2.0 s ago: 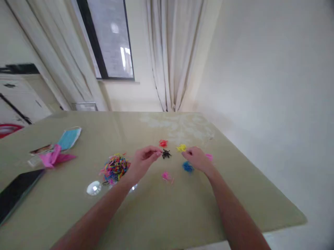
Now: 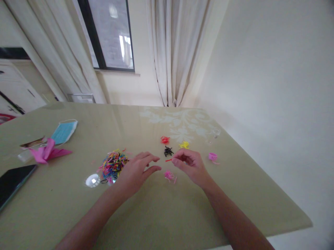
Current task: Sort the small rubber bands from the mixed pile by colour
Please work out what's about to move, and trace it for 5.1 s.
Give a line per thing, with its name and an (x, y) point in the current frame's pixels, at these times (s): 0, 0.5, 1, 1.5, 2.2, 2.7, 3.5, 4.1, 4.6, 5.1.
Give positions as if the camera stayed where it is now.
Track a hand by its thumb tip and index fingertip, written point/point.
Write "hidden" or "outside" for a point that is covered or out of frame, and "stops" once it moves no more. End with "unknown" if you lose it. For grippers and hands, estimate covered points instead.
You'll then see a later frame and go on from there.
red rubber band: (169, 160) (177, 156) (177, 158) (178, 157) (166, 140) hidden hidden hidden hidden hidden
yellow rubber band: hidden hidden (152, 157) (152, 158) (153, 161) (160, 170) (184, 144) hidden hidden hidden
left hand: (158, 166)/(159, 162) (134, 164)/(135, 169) (151, 156)/(151, 157) (161, 160)/(157, 164) (150, 161)/(152, 159) (155, 172)/(153, 168) (182, 143)/(184, 144) (131, 159)/(130, 158) (137, 152)/(137, 153) (161, 160)/(160, 160)
right hand: (171, 160)/(172, 163) (180, 156)/(181, 157) (178, 160)/(179, 159) (179, 158)/(180, 158) (167, 139)/(166, 142) (182, 144)/(180, 147) (191, 138)/(187, 140) (178, 144)/(176, 147) (171, 151)/(169, 155) (158, 164)/(156, 161)

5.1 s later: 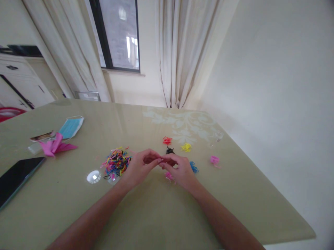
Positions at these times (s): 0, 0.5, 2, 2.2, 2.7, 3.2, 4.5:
light pink rubber band: hidden (162, 159) (165, 160) (164, 160) (165, 162) (172, 158) hidden
left hand: (163, 160)/(162, 159) (160, 160)/(161, 157) (162, 160)/(163, 160) (162, 161)/(163, 160) (165, 163)/(164, 162) (152, 160)/(152, 157) (160, 160)/(158, 159)
right hand: (160, 163)/(158, 161) (164, 157)/(163, 159) (169, 161)/(165, 154) (167, 160)/(166, 158) (168, 162)/(165, 159) (177, 157)/(174, 155) (166, 168)/(165, 165)

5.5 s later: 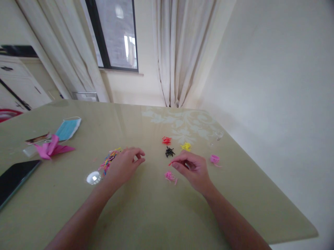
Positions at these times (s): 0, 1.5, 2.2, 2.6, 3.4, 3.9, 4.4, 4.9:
pink rubber band: hidden hidden (162, 161) (163, 161) (168, 156) (174, 176) hidden hidden
left hand: (143, 158)/(143, 157) (148, 153)/(148, 156) (162, 165)/(160, 160) (161, 162)/(160, 163) (143, 159)/(146, 163) (143, 153)/(149, 151) (156, 156)/(157, 158) (157, 156)/(158, 158)
right hand: (173, 163)/(171, 165) (171, 152)/(169, 155) (166, 162)/(163, 162) (167, 160)/(165, 162) (172, 157)/(171, 157) (174, 175)/(173, 176) (169, 165)/(168, 165) (160, 163)/(161, 161)

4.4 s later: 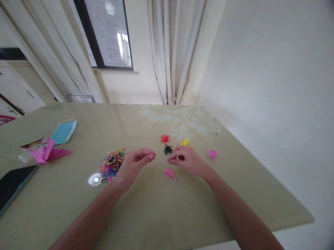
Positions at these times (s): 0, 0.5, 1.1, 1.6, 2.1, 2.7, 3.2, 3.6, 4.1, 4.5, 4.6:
black rubber band: (156, 156) (158, 158) (165, 154) (173, 144) (170, 149) hidden hidden hidden hidden hidden hidden
pink rubber band: hidden hidden hidden hidden hidden (152, 153) (160, 159) (161, 160) (162, 163) (167, 172) (167, 169)
left hand: (155, 155)/(156, 156) (155, 155)/(156, 156) (147, 149)/(150, 150) (129, 155)/(128, 159) (131, 154)/(132, 158) (150, 151)/(151, 152) (158, 159)/(161, 158) (159, 160)/(158, 162) (162, 163)/(162, 165) (167, 174)/(172, 176) (162, 168)/(168, 169)
right hand: (168, 162)/(168, 163) (159, 161)/(160, 159) (168, 157)/(166, 156) (176, 145)/(174, 145) (172, 149)/(170, 151) (160, 158)/(160, 153) (162, 159)/(160, 159) (165, 158)/(164, 163) (171, 151)/(168, 159) (172, 148)/(171, 156) (171, 148)/(171, 157)

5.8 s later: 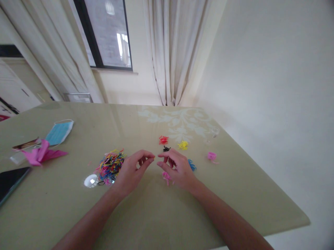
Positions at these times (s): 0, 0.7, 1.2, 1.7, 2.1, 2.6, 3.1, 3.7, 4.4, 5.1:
yellow rubber band: hidden (172, 154) (174, 160) (181, 142) (182, 144) hidden hidden hidden hidden hidden
red rubber band: hidden hidden hidden hidden hidden (136, 163) (156, 158) (160, 161) (159, 165) (161, 158)
left hand: (153, 158)/(153, 159) (155, 160)/(156, 160) (155, 160)/(155, 162) (146, 158)/(146, 158) (135, 162)/(134, 158) (133, 162)/(133, 165) (153, 159)/(152, 161) (156, 163)/(159, 163) (156, 161)/(156, 169) (135, 150)/(134, 152)
right hand: (158, 162)/(158, 159) (175, 152)/(173, 153) (178, 157)/(176, 158) (183, 143)/(182, 142) (185, 144)/(182, 145) (184, 144)/(183, 144) (162, 162)/(161, 153) (162, 162)/(159, 161) (164, 165)/(162, 168) (164, 162)/(164, 163)

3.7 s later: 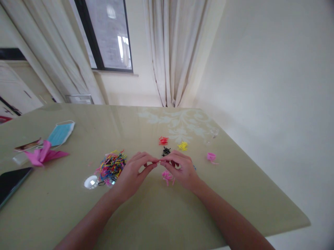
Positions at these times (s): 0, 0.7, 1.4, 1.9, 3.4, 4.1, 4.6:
red rubber band: (160, 161) (159, 165) (161, 159) (165, 145) hidden hidden hidden
left hand: (156, 164)/(159, 164) (156, 162)/(156, 169) (135, 151)/(134, 153) (124, 153)/(125, 156) (152, 161)/(153, 161) (153, 160)/(156, 160) (154, 157)/(155, 158)
right hand: (162, 163)/(159, 162) (164, 165)/(162, 168) (164, 162)/(164, 164) (169, 146)/(168, 147) (156, 162)/(156, 161) (160, 160)/(159, 164) (162, 154)/(161, 159)

